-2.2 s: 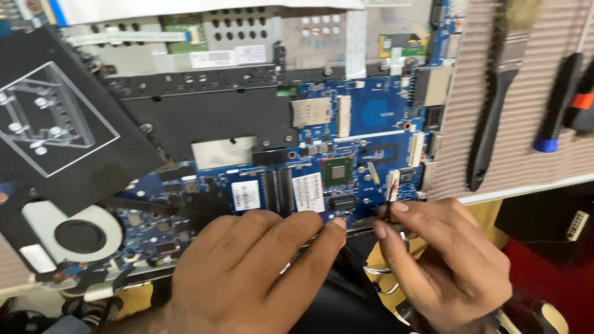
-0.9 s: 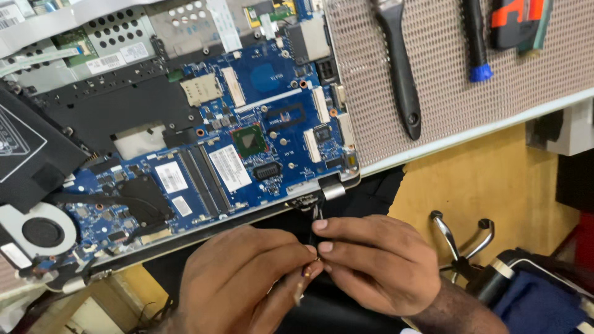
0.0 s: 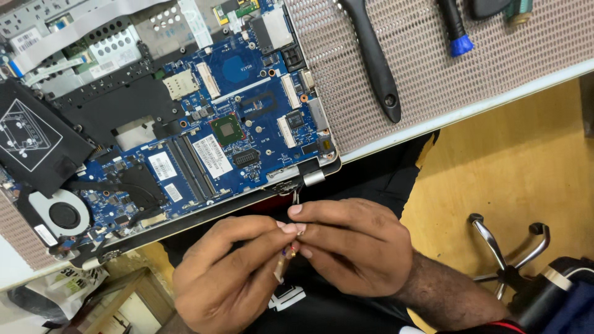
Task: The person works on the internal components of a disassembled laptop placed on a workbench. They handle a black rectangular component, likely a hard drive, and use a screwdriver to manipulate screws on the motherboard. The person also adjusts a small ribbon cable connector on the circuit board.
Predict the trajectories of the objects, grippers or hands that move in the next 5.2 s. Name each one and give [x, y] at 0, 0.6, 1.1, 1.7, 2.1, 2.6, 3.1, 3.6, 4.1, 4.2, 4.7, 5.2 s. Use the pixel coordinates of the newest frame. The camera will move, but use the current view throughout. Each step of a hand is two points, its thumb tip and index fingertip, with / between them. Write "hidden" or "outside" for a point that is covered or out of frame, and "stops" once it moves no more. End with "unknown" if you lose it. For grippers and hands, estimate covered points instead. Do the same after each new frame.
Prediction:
bundle of thin antenna wires: [293, 237] [280, 218] [273, 210] [259, 200] [263, 160] [253, 186] [251, 192] [245, 191] [247, 193] [247, 194] [248, 193] [252, 192]
left hand: [290, 246]/[292, 227] [279, 228]/[271, 215] [275, 218]/[266, 198] [266, 206]/[259, 188] [258, 149]/[222, 98] [238, 190]/[235, 164] [236, 207]/[238, 202] [225, 216]/[227, 200] [223, 203]/[228, 203] [217, 203]/[224, 200] [206, 202]/[217, 204] [210, 214]/[228, 197]
right hand: [302, 244]/[296, 229] [298, 234]/[294, 221] [294, 231]/[290, 216] [295, 226]/[291, 205] [294, 220]/[292, 198] [273, 223]/[267, 191] [275, 204]/[267, 196] [289, 194]/[272, 193] [288, 194]/[272, 191] [286, 195]/[272, 190] [285, 194]/[275, 188] [285, 196]/[277, 189]

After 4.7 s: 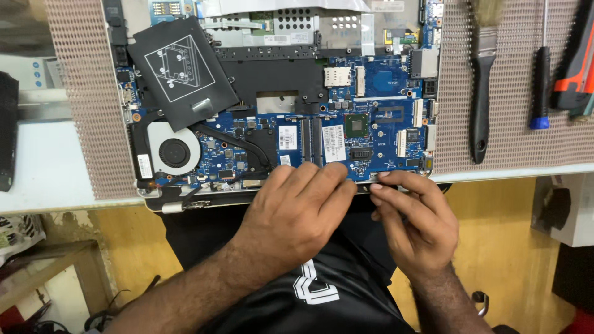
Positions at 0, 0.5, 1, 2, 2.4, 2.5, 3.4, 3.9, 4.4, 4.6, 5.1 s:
bundle of thin antenna wires: [362, 186] [368, 186] [352, 186] [363, 187] [367, 186] [368, 185] [374, 185] [373, 185] [372, 185] [371, 185] [380, 186]
left hand: [342, 182]/[342, 187] [353, 192]/[357, 183] [342, 194]/[336, 191] [345, 193]/[352, 189] [352, 192]/[353, 188] [353, 190]/[353, 188] [365, 190]/[365, 187] [366, 192]/[362, 188] [360, 190]/[356, 190] [355, 194]/[356, 193] [365, 197]/[372, 180]
right hand: [379, 196]/[376, 189] [378, 198]/[377, 190] [365, 196]/[372, 188] [391, 203]/[399, 194] [386, 192]/[390, 183] [387, 191]/[392, 185] [391, 185]/[382, 178] [390, 188]/[382, 179] [388, 200]/[384, 186] [389, 203]/[391, 181] [388, 198]/[390, 187]

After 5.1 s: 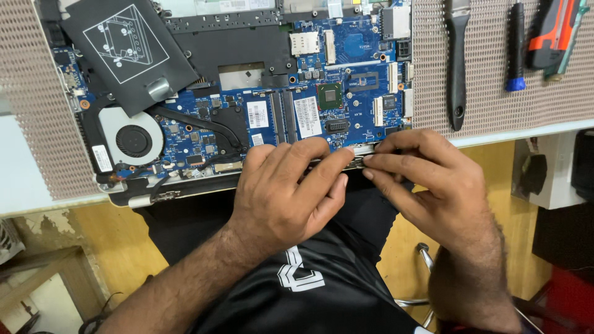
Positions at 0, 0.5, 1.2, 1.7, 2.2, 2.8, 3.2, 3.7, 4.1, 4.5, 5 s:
bundle of thin antenna wires: [357, 158] [359, 156] [354, 159] [343, 158] [350, 157] [349, 159] [348, 156] [331, 157] [325, 158] stops
left hand: [343, 171]/[349, 152] [349, 162]/[351, 153] [347, 161]/[342, 161] [343, 166]/[341, 166] [346, 168]/[346, 152] [344, 165]/[339, 163] [343, 165]/[341, 161] [321, 163]/[320, 153] [315, 164]/[314, 158] [298, 176]/[310, 164] [283, 174]/[291, 174]
right hand: [367, 171]/[368, 159] [379, 159]/[367, 156] [369, 166]/[365, 155] [409, 154]/[408, 137] [386, 177]/[398, 146] [391, 161]/[401, 149] [391, 156]/[400, 147] [391, 152]/[401, 140] [388, 148]/[398, 146] [370, 183]/[397, 149] [354, 185]/[366, 157]

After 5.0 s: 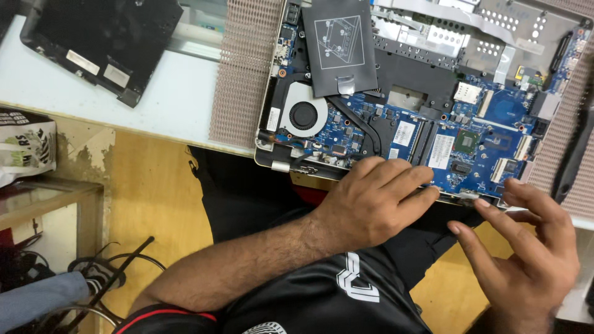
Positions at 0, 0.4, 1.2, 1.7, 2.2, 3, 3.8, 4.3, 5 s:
left hand: [426, 190]/[429, 193] [339, 205]/[326, 184] [304, 163]/[293, 152] [305, 164]/[292, 154] [302, 165]/[285, 149] [297, 168]/[245, 120] [280, 157]/[260, 131] [274, 158]/[259, 132] [281, 161]/[257, 129]
right hand: [453, 224]/[483, 203] [379, 222]/[394, 206] [348, 177]/[349, 169] [348, 175]/[349, 171] [342, 185]/[350, 174] [400, 195]/[426, 176] [453, 215]/[527, 176] [452, 212]/[521, 176] [454, 210]/[527, 178]

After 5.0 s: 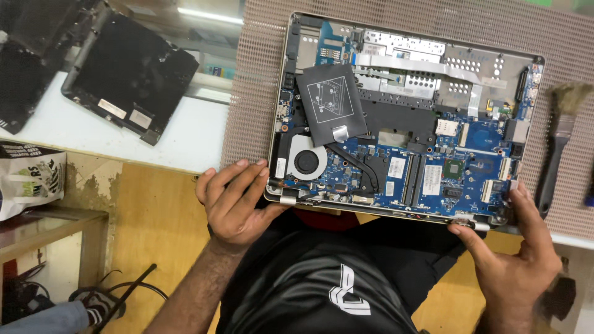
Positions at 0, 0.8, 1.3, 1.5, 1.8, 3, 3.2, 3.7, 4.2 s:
left hand: [292, 199]/[269, 174] [298, 207]/[265, 174] [281, 201]/[245, 161] [277, 196]/[248, 162] [273, 193]/[252, 166] [280, 186]/[251, 154] [278, 180]/[247, 152] [273, 185]/[242, 151] [275, 185]/[249, 156]
right hand: [455, 227]/[516, 194] [454, 229]/[519, 192] [443, 225]/[523, 195] [443, 225]/[522, 201] [439, 227]/[520, 202] [454, 252]/[539, 232] [538, 246]/[579, 247] outside outside

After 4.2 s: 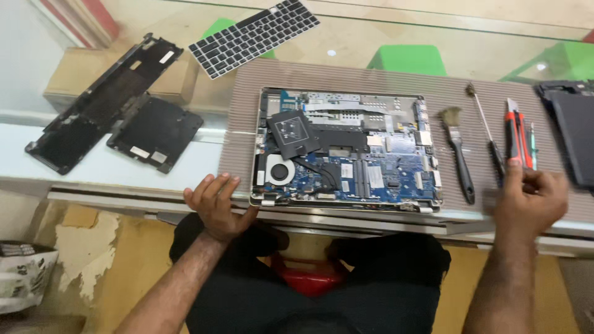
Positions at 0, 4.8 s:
black plastic cover sheet with white diagram: [292, 133] [279, 99]
left hand: [257, 205]/[236, 182] [273, 74]/[276, 73]
right hand: [515, 161]/[518, 183] [553, 210]/[539, 214]

